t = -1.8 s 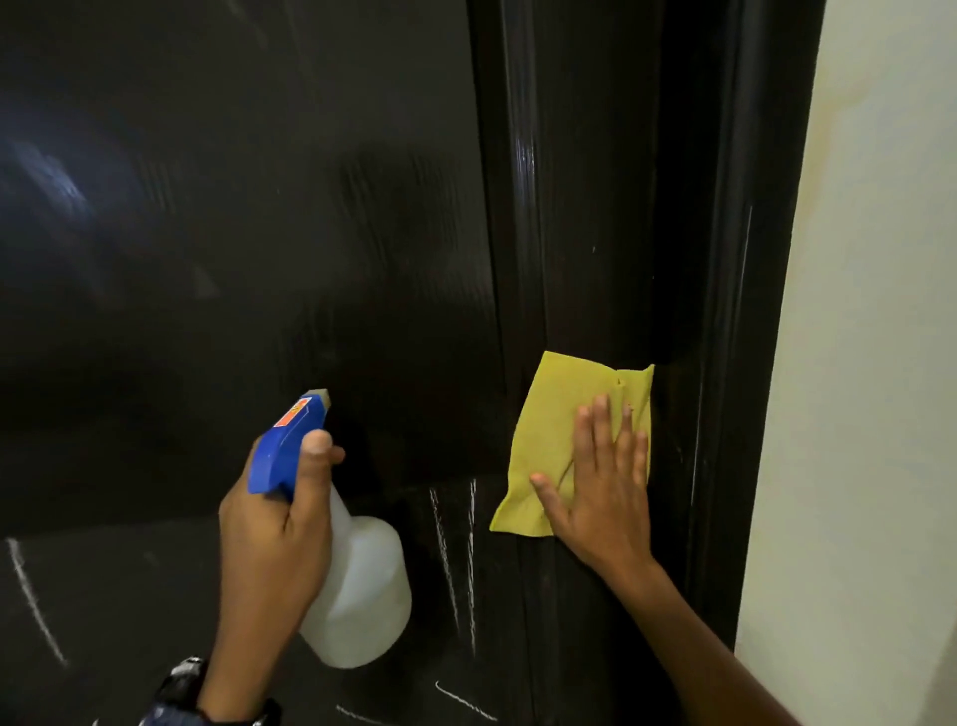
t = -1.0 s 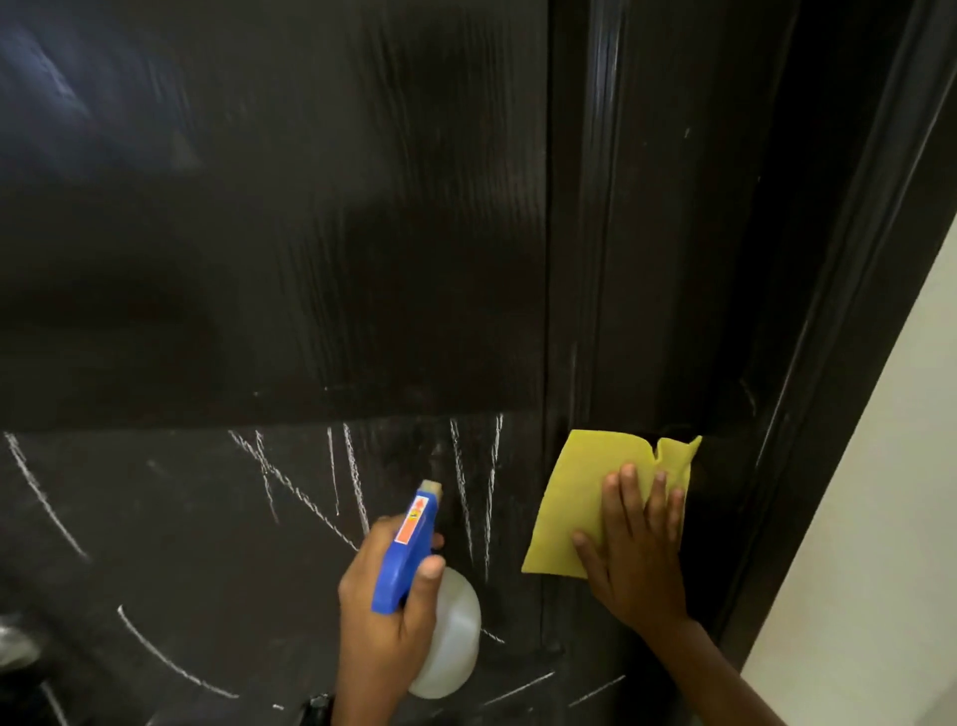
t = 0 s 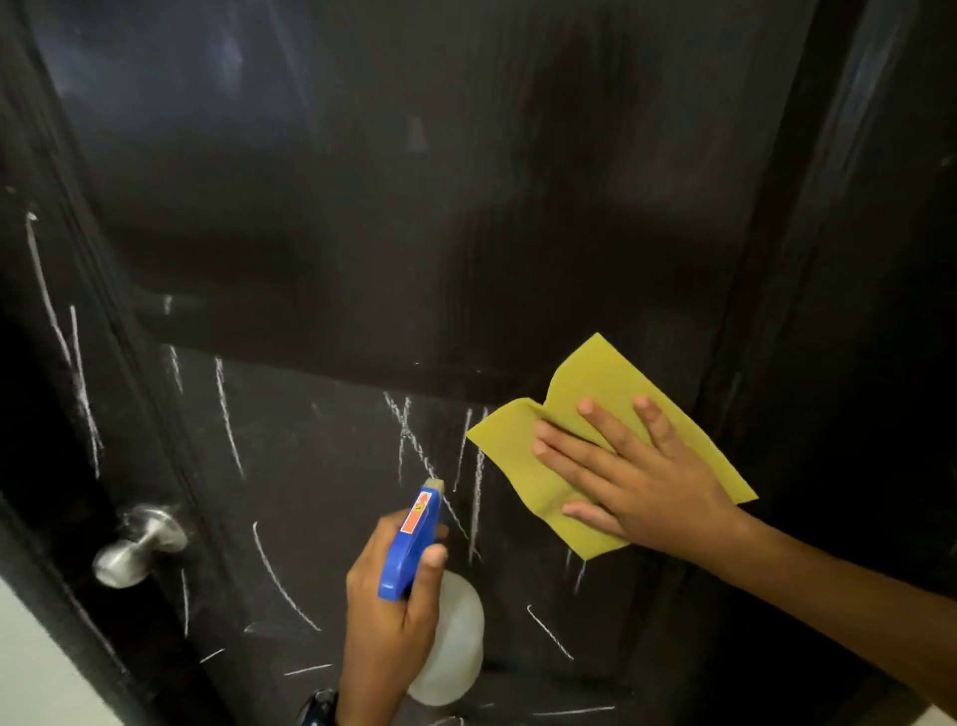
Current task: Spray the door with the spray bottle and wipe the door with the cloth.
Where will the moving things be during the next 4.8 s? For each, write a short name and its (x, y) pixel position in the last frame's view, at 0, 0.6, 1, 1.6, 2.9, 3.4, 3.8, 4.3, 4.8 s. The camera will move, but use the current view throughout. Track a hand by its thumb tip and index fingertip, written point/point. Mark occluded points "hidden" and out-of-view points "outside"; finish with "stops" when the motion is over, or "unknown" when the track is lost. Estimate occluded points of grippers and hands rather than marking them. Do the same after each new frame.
white spray bottle with blue trigger head: (449, 611) (136, 544) (0, 576) (197, 636) (525, 665) outside outside outside (150, 711)
yellow cleaning cloth: (601, 446) (343, 434) (216, 413) (485, 455) (720, 552) (698, 623) (687, 573) (537, 550) (300, 524)
left hand: (431, 532)/(440, 506) (107, 476)/(140, 467) outside/(43, 486) (188, 552)/(219, 519) (542, 595)/(531, 556) (582, 673)/(558, 660) (549, 695)/(537, 675) (415, 679)/(421, 665) (142, 629)/(168, 616)
right hand: (569, 492)/(545, 428) (329, 484)/(270, 419) (206, 462)/(148, 395) (471, 506)/(435, 436) (672, 559)/(736, 526) (659, 655)/(704, 592) (654, 605)/(651, 540) (531, 602)/(468, 557) (289, 574)/(225, 532)

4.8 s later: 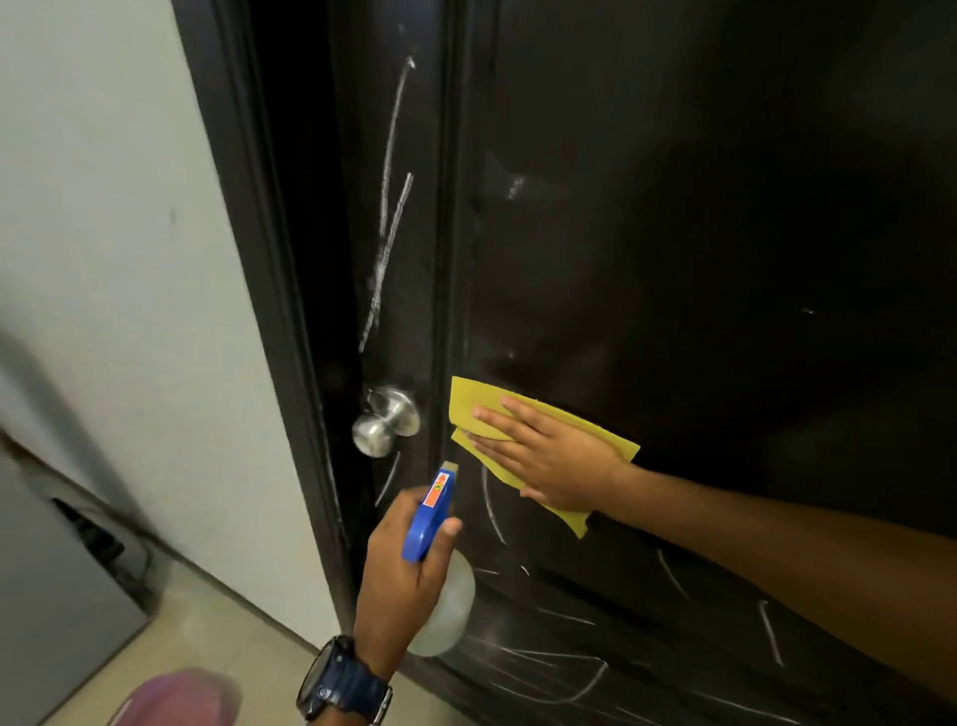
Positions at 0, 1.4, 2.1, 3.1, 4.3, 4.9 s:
white spray bottle with blue trigger head: (450, 584) (361, 443) (377, 390) (385, 485) outside (687, 723)
yellow cleaning cloth: (535, 446) (516, 352) outside (621, 491) outside (848, 645)
left hand: (452, 510)/(448, 501) (366, 372)/(387, 367) (372, 311)/(400, 314) (396, 415)/(417, 428) outside/(786, 696) (728, 657)/(692, 636)
right hand: (515, 489)/(470, 434) (491, 396)/(463, 323) outside (578, 524)/(661, 467) outside (754, 609)/(843, 629)

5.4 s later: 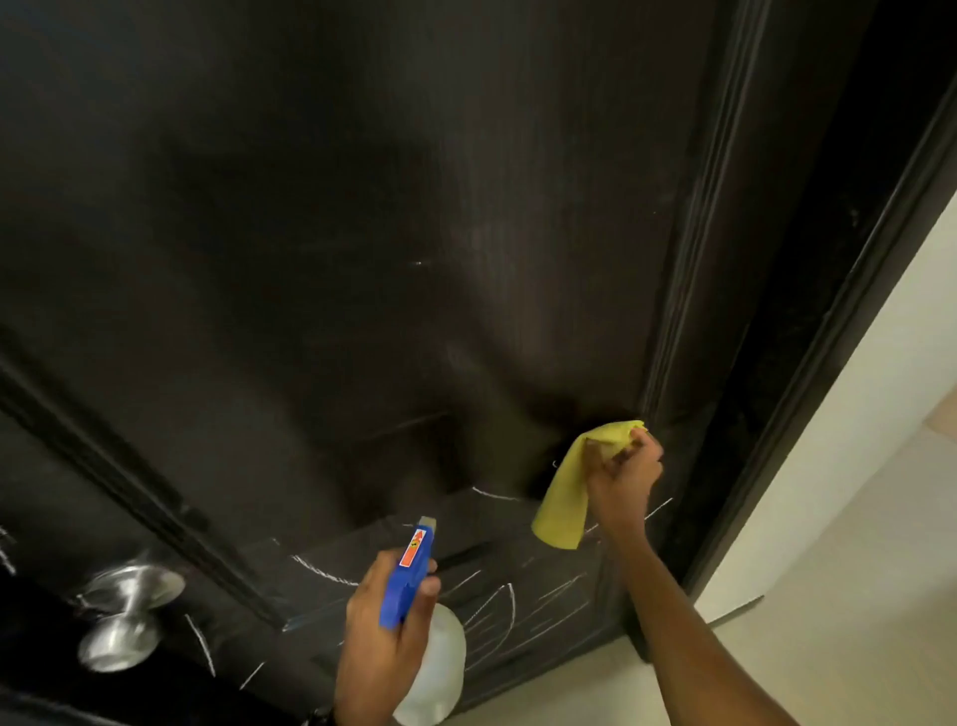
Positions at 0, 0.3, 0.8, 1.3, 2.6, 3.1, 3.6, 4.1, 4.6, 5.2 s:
white spray bottle with blue trigger head: (438, 636) (349, 656) (368, 631) (367, 606) (511, 565) (534, 561) (527, 546) (623, 543) (695, 557) (606, 666)
yellow cleaning cloth: (577, 476) (569, 480) (611, 434) (591, 466) (597, 474) (651, 453) (671, 426) (695, 418) (663, 391) (624, 403)
left hand: (429, 579)/(431, 554) (342, 594)/(358, 568) (358, 571)/(374, 549) (350, 531)/(371, 526) (479, 499)/(471, 480) (509, 503)/(497, 490) (508, 492)/(508, 484) (599, 488)/(578, 478) (675, 492)/(631, 494) (570, 602)/(541, 601)
right hand: (586, 446)/(620, 433) (590, 440)/(601, 458) (649, 418)/(641, 434) (616, 449)/(602, 459) (638, 457)/(628, 462) (680, 435)/(662, 440) (706, 399)/(687, 414) (686, 439)/(695, 427) (673, 406)/(677, 406) (601, 425)/(595, 410)

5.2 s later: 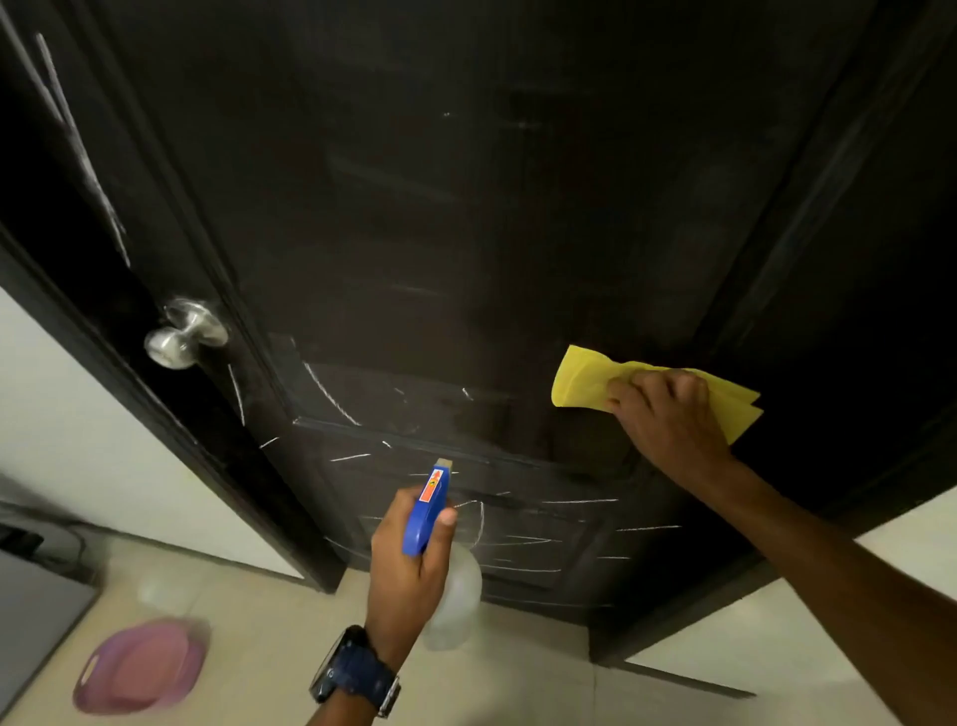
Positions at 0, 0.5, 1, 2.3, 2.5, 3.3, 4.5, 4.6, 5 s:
white spray bottle with blue trigger head: (455, 573) (405, 567) (263, 509) (210, 465) (233, 461) (283, 477) (256, 501) (249, 506) (233, 512)
yellow cleaning cloth: (655, 389) (469, 371) (423, 366) (428, 374) (420, 378) (414, 394) (304, 350) (317, 391) (292, 297)
left hand: (448, 501)/(445, 498) (389, 502)/(396, 495) (241, 447)/(265, 444) (209, 408)/(231, 408) (233, 401)/(245, 404) (249, 442)/(276, 429) (223, 458)/(245, 451) (215, 469)/(240, 449) (195, 472)/(221, 453)
right hand: (619, 399)/(618, 380) (437, 389)/(444, 396) (382, 387)/(394, 388) (392, 394)/(389, 371) (381, 394)/(385, 373) (368, 395)/(381, 354) (263, 351)/(260, 341) (279, 395)/(273, 383) (239, 282)/(236, 267)

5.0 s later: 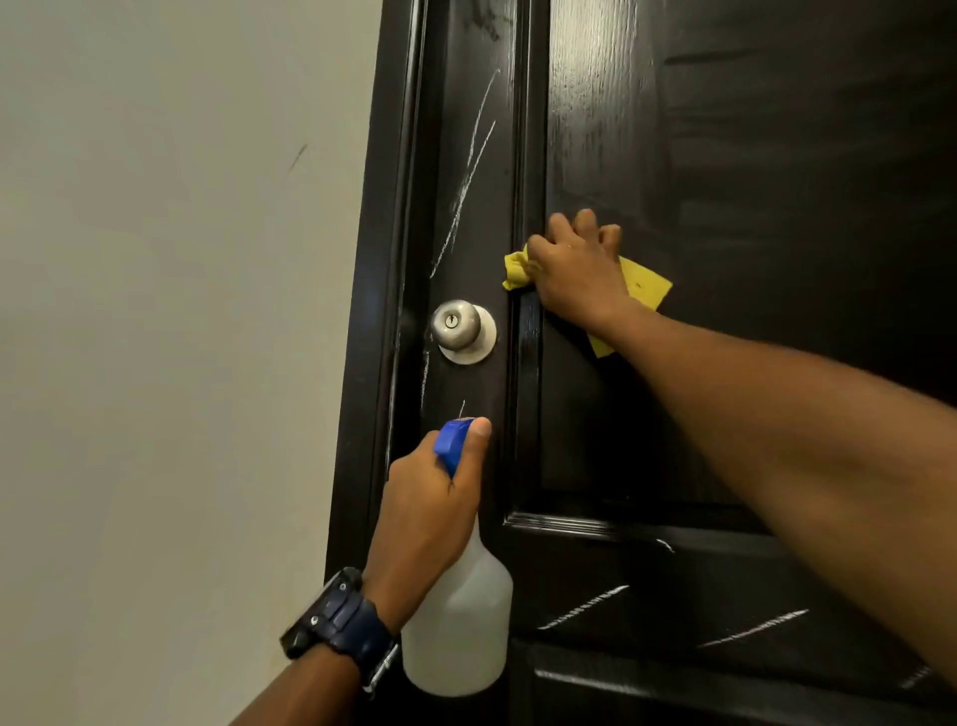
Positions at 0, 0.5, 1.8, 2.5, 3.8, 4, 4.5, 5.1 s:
white spray bottle with blue trigger head: (465, 581) (480, 615) outside (799, 707) (673, 636) (727, 624) outside outside
yellow cleaning cloth: (591, 292) (601, 512) outside (899, 501) (738, 474) (938, 374) outside outside
left hand: (474, 427)/(480, 450) (492, 444)/(489, 461) (942, 493)/(889, 498) (775, 483)/(754, 519) (683, 435)/(659, 472) (728, 420)/(707, 448) outside outside
right hand: (552, 268)/(550, 260) (561, 533)/(558, 518) outside (842, 487)/(832, 479) (687, 477)/(688, 473) (891, 348)/(897, 347) outside outside

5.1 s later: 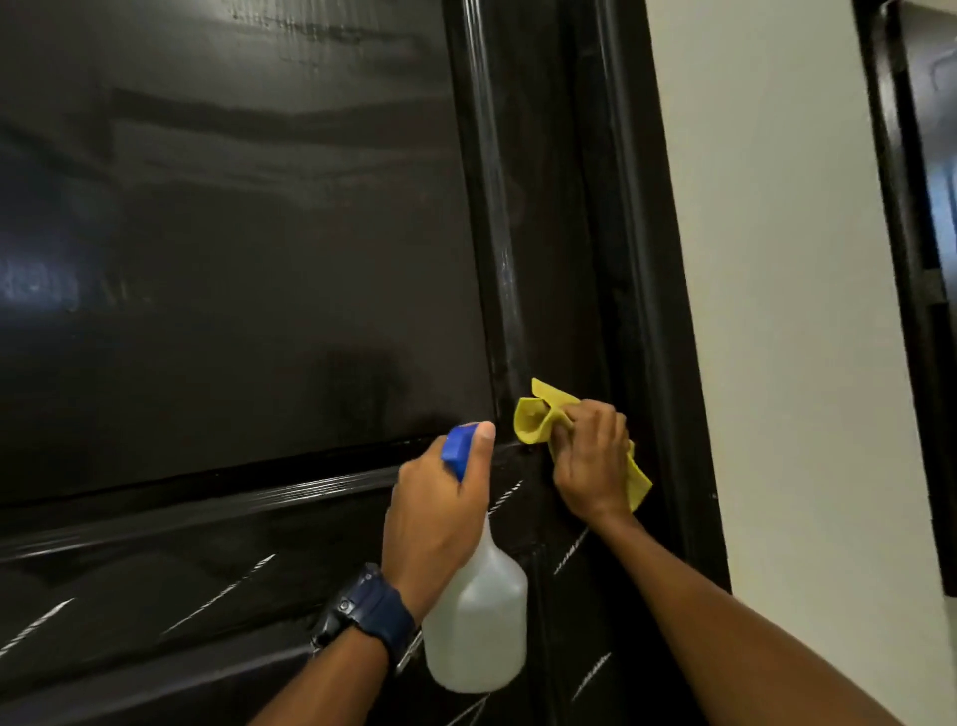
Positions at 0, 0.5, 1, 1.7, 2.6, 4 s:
white spray bottle with blue trigger head: (480, 584) (476, 593) (467, 614) (486, 675) outside outside
yellow cleaning cloth: (576, 437) (577, 443) (537, 279) (569, 376) (558, 453) (464, 541)
left hand: (483, 425)/(489, 447) (465, 436)/(473, 485) (460, 461)/(480, 485) (469, 493)/(487, 537) (452, 563)/(461, 608) (98, 701)/(169, 702)
right hand: (562, 424)/(566, 413) (560, 431)/(566, 417) (523, 259)/(533, 250) (574, 360)/(579, 363) (556, 438)/(564, 427) (431, 560)/(420, 547)

